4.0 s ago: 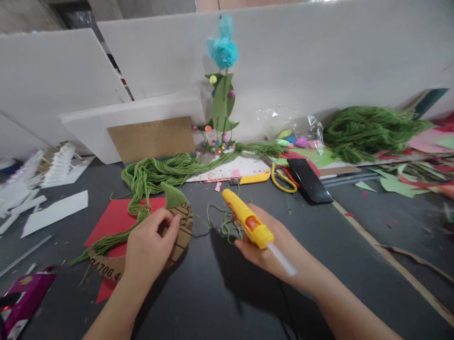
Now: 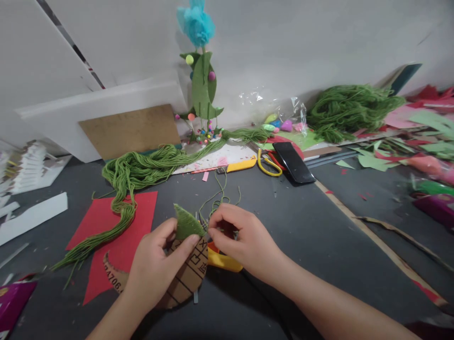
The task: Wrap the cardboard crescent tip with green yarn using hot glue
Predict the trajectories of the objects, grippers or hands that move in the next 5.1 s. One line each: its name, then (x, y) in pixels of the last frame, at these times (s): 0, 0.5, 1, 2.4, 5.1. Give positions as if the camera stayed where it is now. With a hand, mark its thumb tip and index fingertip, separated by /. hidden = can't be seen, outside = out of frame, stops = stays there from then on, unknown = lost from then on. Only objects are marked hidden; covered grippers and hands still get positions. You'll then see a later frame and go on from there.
cardboard crescent with green tip: (184, 280) (182, 286) (182, 279) (183, 280) (182, 248)
loose green yarn strand: (217, 201) (217, 203) (214, 203) (215, 203) (254, 233)
left hand: (195, 234)/(190, 234) (194, 235)/(185, 245) (194, 234)/(190, 236) (194, 234)/(191, 233) (181, 178)/(200, 162)
right hand: (214, 230)/(215, 237) (211, 231)/(212, 238) (215, 233)/(212, 241) (212, 230)/(211, 237) (185, 187)/(195, 194)

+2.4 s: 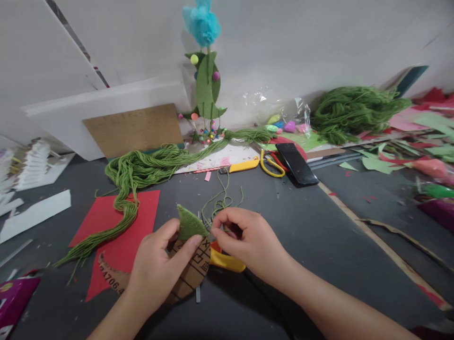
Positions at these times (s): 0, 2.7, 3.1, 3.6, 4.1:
cardboard crescent with green tip: (187, 279) (189, 247) (194, 251) (190, 257) (207, 269)
loose green yarn strand: (220, 203) (245, 228) (249, 227) (243, 230) hidden
left hand: (198, 234)/(195, 232) (187, 177)/(205, 161) (204, 197)/(215, 151) (216, 203)/(213, 165) (239, 225)/(214, 170)
right hand: (216, 229)/(215, 237) (193, 186)/(202, 193) (201, 209)/(196, 200) (215, 216)/(206, 210) (234, 232)/(222, 222)

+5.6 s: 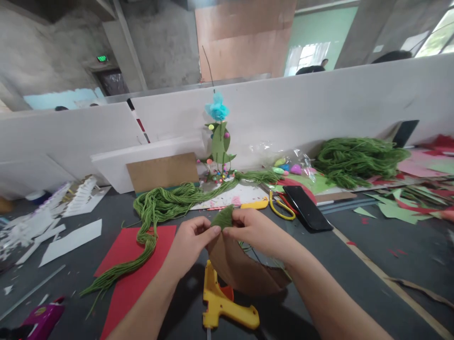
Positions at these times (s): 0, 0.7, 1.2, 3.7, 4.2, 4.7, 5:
yellow hot glue gun: (220, 305) (220, 305) (220, 305) (228, 252) (232, 247) (235, 243) (210, 298)
cardboard crescent with green tip: (238, 269) (227, 259) (208, 232) (207, 252) (208, 250) (210, 243) (205, 234)
loose green yarn strand: (257, 253) (264, 266) (240, 259) (233, 219) stops
left hand: (221, 226)/(213, 238) (204, 235)/(201, 245) (185, 226)/(184, 231) (197, 230)/(197, 236) (198, 230)/(198, 236) (193, 228)/(193, 234) (184, 223)/(183, 229)
right hand: (228, 230)/(239, 233) (221, 235)/(216, 226) (244, 231)/(239, 234) (219, 258)/(216, 260) unknown

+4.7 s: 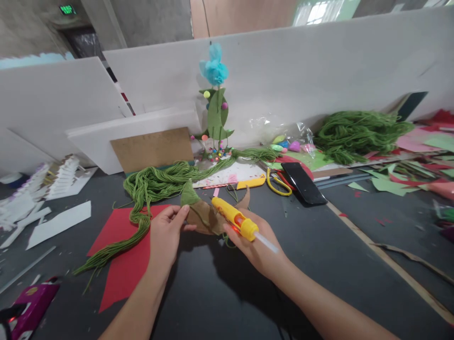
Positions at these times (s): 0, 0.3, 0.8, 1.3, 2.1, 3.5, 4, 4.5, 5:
yellow hot glue gun: (236, 218) (208, 272) (210, 289) stops
cardboard crescent with green tip: (207, 220) (202, 211) (215, 228) (223, 237) (238, 253) (217, 234) (205, 227) (198, 264) (192, 239)
loose green yarn strand: (228, 240) (228, 240) (222, 225) (225, 221) (238, 199) (232, 240) (232, 208) (260, 250) (265, 248)
left hand: (189, 205)/(189, 211) (178, 200)/(178, 207) (202, 215)/(201, 223) (208, 219)/(205, 227) (211, 221)/(210, 232) (202, 241)/(209, 241) (201, 255)/(212, 255) (190, 198)/(187, 206) (184, 178)/(179, 189)
right hand: (225, 225)/(230, 229) (211, 287)/(215, 271) (219, 236)/(218, 230) (229, 225)/(227, 223) (234, 220)/(229, 224) (228, 229)/(229, 237) (234, 232)/(229, 238) (229, 212)/(227, 218) (233, 210)/(231, 222)

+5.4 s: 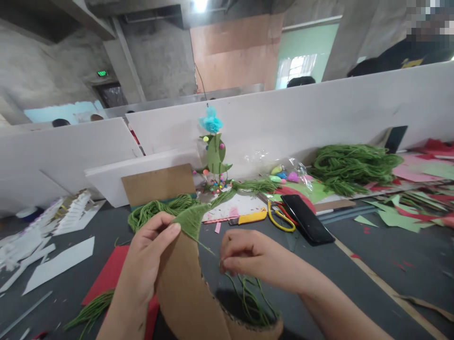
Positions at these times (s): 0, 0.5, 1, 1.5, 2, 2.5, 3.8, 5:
cardboard crescent with green tip: (186, 302) (204, 306) (202, 308) (201, 315) (206, 315) (207, 316) (221, 319) (228, 314)
loose green yarn strand: (250, 297) (244, 290) (248, 301) (254, 306) (256, 305) (253, 302) (251, 296) (254, 296)
left hand: (180, 223)/(176, 230) (194, 230)/(188, 239) (192, 230)/(188, 239) (193, 235)/(188, 241) (199, 231)/(192, 240) (194, 230)/(187, 237) (210, 238)/(201, 243) (219, 238)/(213, 234)
right hand: (225, 265)/(227, 278) (217, 253)/(222, 256) (218, 258)/(227, 277) (217, 257)/(235, 278) (223, 256)/(235, 275) (216, 250)/(218, 253) (219, 251)/(227, 252) (227, 247)/(236, 254)

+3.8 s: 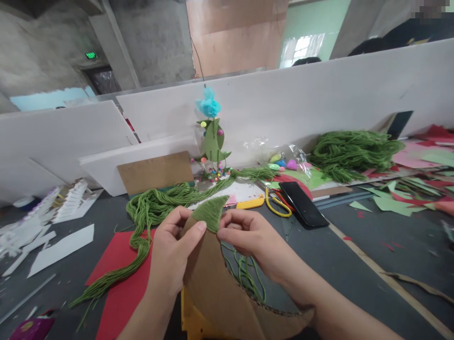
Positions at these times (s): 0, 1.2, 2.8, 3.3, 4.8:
cardboard crescent with green tip: (216, 296) (223, 290) hidden hidden (190, 316)
loose green yarn strand: (246, 274) (250, 274) (255, 281) stops
left hand: (206, 220)/(198, 226) (215, 220)/(210, 217) unknown
right hand: (216, 233)/(224, 234) (224, 229)/(232, 236) (222, 230)/(228, 225) (225, 234)/(228, 238) (242, 228)/(243, 233)

